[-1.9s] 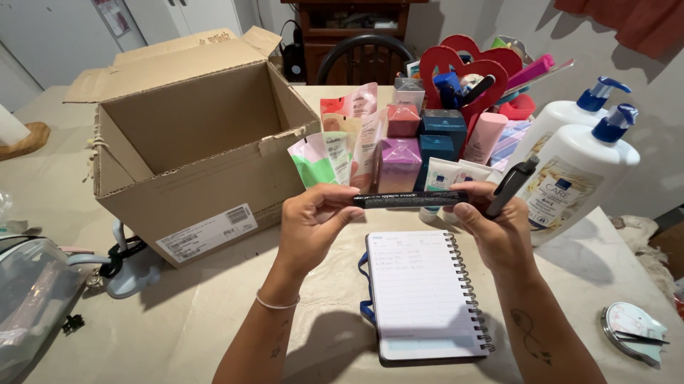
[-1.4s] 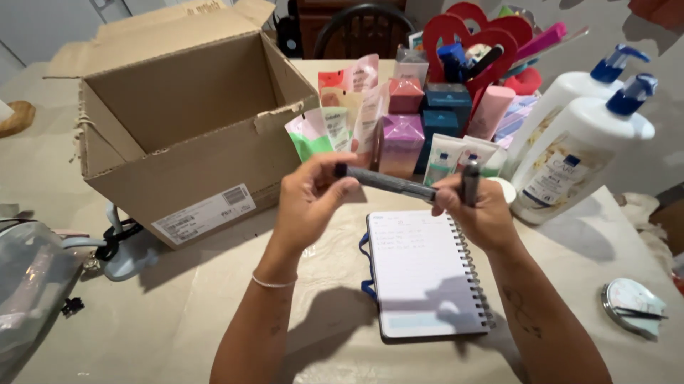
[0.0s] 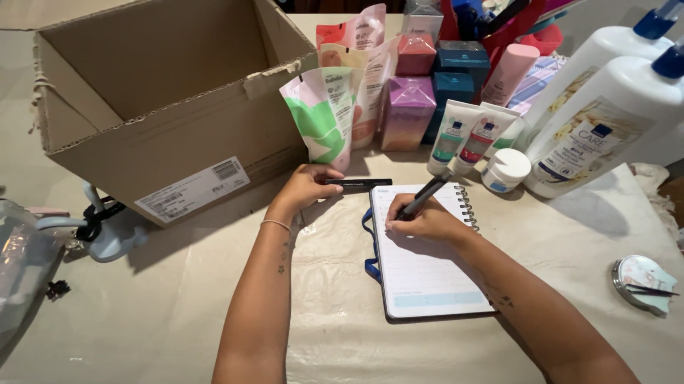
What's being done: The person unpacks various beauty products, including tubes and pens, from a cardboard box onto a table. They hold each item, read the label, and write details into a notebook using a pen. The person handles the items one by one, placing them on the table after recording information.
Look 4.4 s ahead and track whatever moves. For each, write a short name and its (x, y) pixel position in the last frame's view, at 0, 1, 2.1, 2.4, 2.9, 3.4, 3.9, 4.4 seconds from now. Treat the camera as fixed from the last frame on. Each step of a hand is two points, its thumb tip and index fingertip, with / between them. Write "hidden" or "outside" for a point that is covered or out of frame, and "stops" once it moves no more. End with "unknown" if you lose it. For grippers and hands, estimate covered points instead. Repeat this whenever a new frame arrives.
gray and black writing pen: (421, 198) (425, 195) (424, 194) (423, 194) (423, 193) (423, 193) (463, 188) (438, 198)
right hand: (387, 226)/(388, 219) (391, 221)/(392, 215) (395, 226)/(395, 220) (395, 225)/(396, 220) (396, 227)/(397, 222) (397, 226)/(398, 222) (410, 220)/(412, 209) (402, 223)/(403, 217)

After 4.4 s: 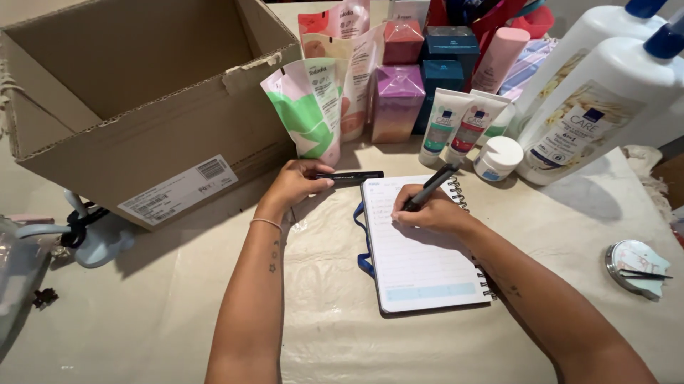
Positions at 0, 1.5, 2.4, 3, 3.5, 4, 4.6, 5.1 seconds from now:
black cosmetic pencil with white label: (347, 175) (348, 174) (348, 174) (379, 158) (436, 168) (446, 159) (444, 157) (444, 181)
gray and black writing pen: (429, 190) (428, 188) (429, 188) (479, 163) (562, 230) (578, 209) (560, 206) (571, 245)
left hand: (332, 185)/(333, 169) (333, 184)/(333, 168) (333, 184)/(333, 168) (345, 168)/(345, 148) (386, 183)/(383, 139) (386, 173)/(385, 147) (383, 169)/(383, 145) (396, 181)/(402, 160)
right hand: (393, 216)/(394, 210) (398, 219)/(398, 212) (399, 218)/(400, 213) (429, 169)/(430, 155) (474, 178)/(490, 154) (491, 163)/(498, 143) (477, 162)/(494, 139) (473, 197)/(493, 174)

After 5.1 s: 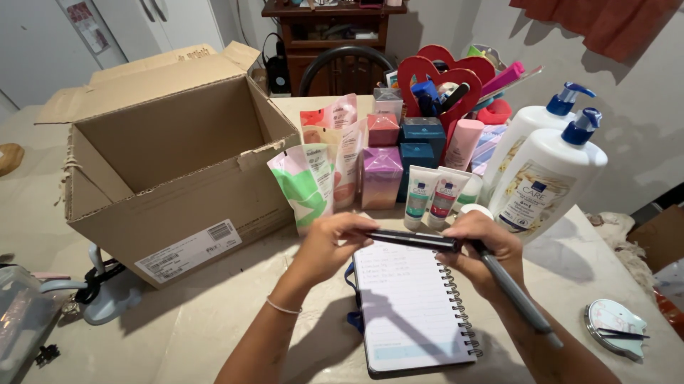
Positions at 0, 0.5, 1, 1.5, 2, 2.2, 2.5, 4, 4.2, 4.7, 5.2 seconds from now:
black cosmetic pencil with white label: (411, 240) (416, 257) (413, 229) (415, 229) (416, 231) (416, 230) (416, 230) (357, 236) stops
gray and black writing pen: (515, 292) (498, 309) (515, 278) (518, 278) (519, 282) (517, 283) (516, 284) (435, 248) stops
left hand: (374, 241)/(378, 223) (399, 265)/(405, 248) (364, 242)/(365, 218) (366, 245)/(366, 222) (366, 244)/(366, 221) (365, 244)/(366, 222) (365, 243)/(366, 223) (336, 248)/(337, 236) stops
right hand: (435, 253)/(448, 233) (424, 267)/(434, 247) (448, 241)/(460, 224) (449, 237)/(464, 222) (448, 238)/(465, 226) (448, 239)/(466, 226) (448, 238)/(465, 227) (399, 275)/(402, 269) (399, 273)/(401, 268) (402, 273)/(404, 269) (405, 272)/(406, 267)

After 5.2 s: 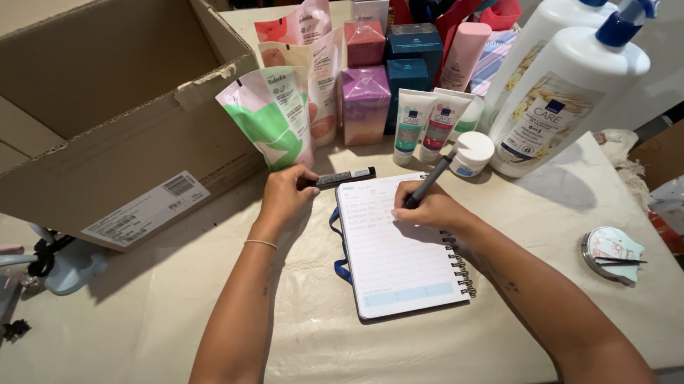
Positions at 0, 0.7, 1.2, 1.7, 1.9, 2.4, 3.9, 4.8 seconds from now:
black cosmetic pencil with white label: (341, 177) (341, 176) (341, 177) (341, 178) (342, 177) (343, 175) (378, 180) (377, 180)
gray and black writing pen: (426, 185) (426, 184) (425, 185) (425, 184) (425, 183) (428, 181) (439, 164) (440, 161)
left hand: (317, 191)/(317, 179) (318, 192)/(317, 179) (318, 192)/(317, 179) (317, 193)/(318, 179) (318, 192)/(318, 179) (317, 187)/(318, 177) (331, 182)/(330, 169) (333, 181)/(330, 171)
right hand: (394, 216)/(394, 210) (395, 217)/(397, 213) (395, 218)/(399, 214) (397, 216)/(401, 213) (396, 217)/(402, 215) (401, 213)/(405, 210) (392, 202)/(400, 201) (395, 201)/(401, 201)

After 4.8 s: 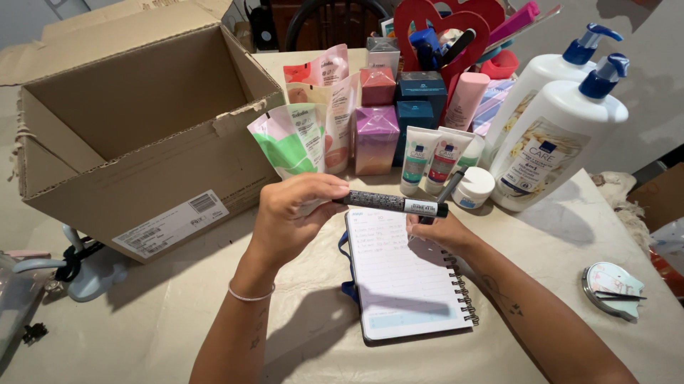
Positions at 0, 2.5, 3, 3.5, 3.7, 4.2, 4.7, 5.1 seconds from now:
black cosmetic pencil with white label: (390, 203) (370, 195) stops
gray and black writing pen: (446, 193) hidden hidden (418, 193) (395, 166) (438, 213) (487, 250) (474, 259)
black cosmetic pencil with white label: hidden hidden (117, 179) (222, 77) (293, 106) (363, 173) (389, 203) (389, 213)
left hand: (350, 203)/(348, 193) (137, 184)/(142, 183) (136, 182)/(135, 185) (216, 91)/(230, 59) (292, 119)/(301, 94) (356, 181)/(358, 157) (352, 216)/(350, 193) (355, 228)/(351, 218)

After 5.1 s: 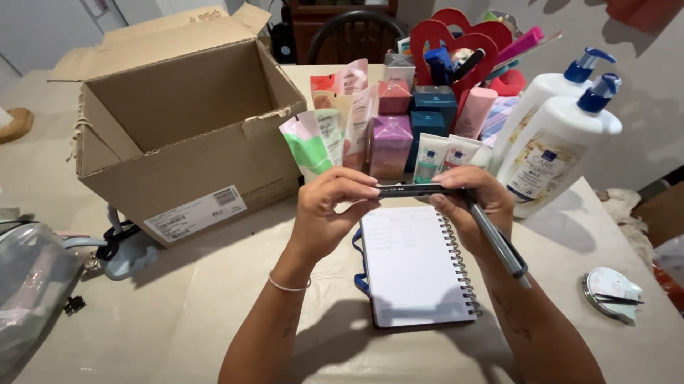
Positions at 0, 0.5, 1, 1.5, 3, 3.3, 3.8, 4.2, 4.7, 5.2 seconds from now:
gray and black writing pen: (496, 237) (498, 243) (497, 233) (499, 241) (482, 257) (482, 261) (479, 263) (477, 267) (475, 270) (432, 254)
black cosmetic pencil with white label: (413, 190) (411, 194) (410, 192) (410, 194) (407, 196) (406, 199) (405, 202) (405, 204) (410, 204) (401, 216)
left hand: (379, 202)/(377, 191) (380, 205)/(365, 169) (379, 206)/(368, 177) (371, 198)/(372, 183) (378, 202)/(371, 188) (381, 202)/(373, 181) (383, 209)/(378, 195) (385, 210)/(379, 198) (386, 212)/(380, 201) (408, 223)/(405, 189)
right hand: (428, 193)/(445, 183) (429, 200)/(457, 184) (430, 195)/(445, 177) (424, 200)/(438, 188) (428, 200)/(454, 191) (427, 203)/(454, 198) (426, 205)/(451, 200) (426, 207)/(452, 206) (424, 207)/(450, 213) (393, 211)/(400, 198)

